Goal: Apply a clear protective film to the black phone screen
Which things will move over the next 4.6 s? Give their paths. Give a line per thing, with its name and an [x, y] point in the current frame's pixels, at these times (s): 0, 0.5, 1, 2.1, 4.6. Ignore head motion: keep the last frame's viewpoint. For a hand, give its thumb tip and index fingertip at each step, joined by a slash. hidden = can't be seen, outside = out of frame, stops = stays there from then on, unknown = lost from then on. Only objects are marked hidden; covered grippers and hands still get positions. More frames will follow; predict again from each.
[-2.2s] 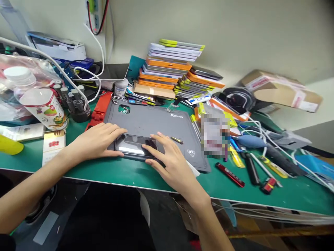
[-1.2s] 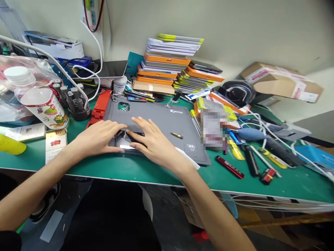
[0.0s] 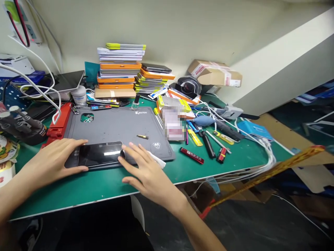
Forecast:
left hand: [85, 168]/[86, 143] [81, 173]/[87, 142] [86, 174]/[88, 143] [80, 173]/[80, 156] [86, 171]/[93, 155]
right hand: [122, 179]/[118, 159] [107, 188]/[104, 160] [87, 200]/[89, 164] [76, 201]/[83, 166] [139, 173]/[134, 164]

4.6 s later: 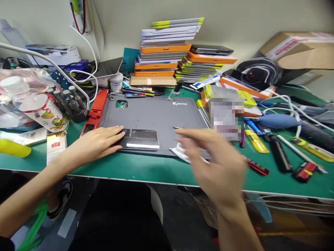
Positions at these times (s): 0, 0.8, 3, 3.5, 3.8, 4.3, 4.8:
left hand: [120, 148]/[127, 136] [128, 134]/[128, 136] [126, 137]/[134, 130] [128, 141]/[133, 130] [128, 144]/[134, 131] [123, 149]/[130, 136] [122, 148]/[131, 134]
right hand: [177, 161]/[171, 151] [165, 147]/[157, 147] [164, 141]/[160, 137] [156, 150]/[151, 124] [156, 150]/[152, 128] [158, 142]/[154, 127] [158, 143]/[155, 127]

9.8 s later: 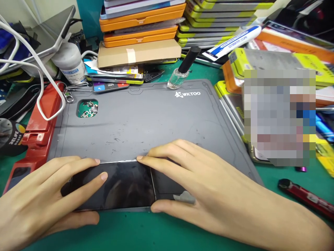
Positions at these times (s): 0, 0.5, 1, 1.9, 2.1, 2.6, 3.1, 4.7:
left hand: [86, 206]/[102, 179] [93, 204]/[105, 180] [89, 204]/[106, 181] [93, 209]/[107, 180] [93, 210]/[107, 180] [96, 208]/[108, 179] [96, 209]/[108, 179] [94, 206]/[108, 178]
right hand: [151, 200]/[140, 163] [152, 202]/[141, 164] [153, 206]/[141, 165] [151, 202]/[143, 174] [151, 199]/[142, 172] [147, 213]/[136, 174] [142, 230]/[125, 169] outside/[147, 193]

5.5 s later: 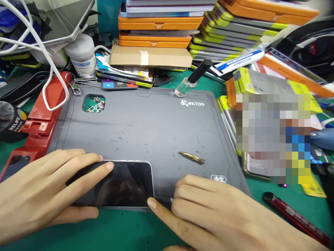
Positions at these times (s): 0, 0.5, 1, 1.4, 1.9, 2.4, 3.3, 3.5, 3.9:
left hand: [90, 202]/[108, 169] [90, 194]/[108, 166] [90, 196]/[108, 167] [91, 199]/[108, 167] [95, 203]/[110, 167] [94, 207]/[112, 164] [60, 151]/[85, 139] [76, 162]/[92, 148] [89, 172]/[91, 165]

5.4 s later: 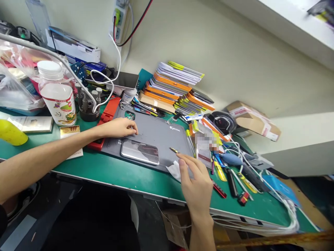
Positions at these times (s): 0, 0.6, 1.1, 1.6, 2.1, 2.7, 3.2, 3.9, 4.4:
white cleaning cloth: [175, 171] [153, 155] [141, 150] [147, 152] [154, 161] [156, 169] [138, 162] [127, 141] [126, 147]
left hand: [135, 132]/[136, 135] [136, 138]/[134, 139] [139, 129]/[137, 137] [139, 129]/[137, 137] [139, 129]/[137, 136] [139, 129]/[137, 136] [138, 129]/[136, 136] [136, 125]/[128, 128] [136, 122]/[129, 125]
right hand: [180, 162]/[174, 155] [158, 159]/[153, 153] [146, 160]/[137, 149] [151, 162]/[143, 152] [162, 171]/[153, 158] [161, 174]/[154, 160] [139, 169]/[133, 155] [126, 153]/[123, 142] [120, 156]/[128, 141]

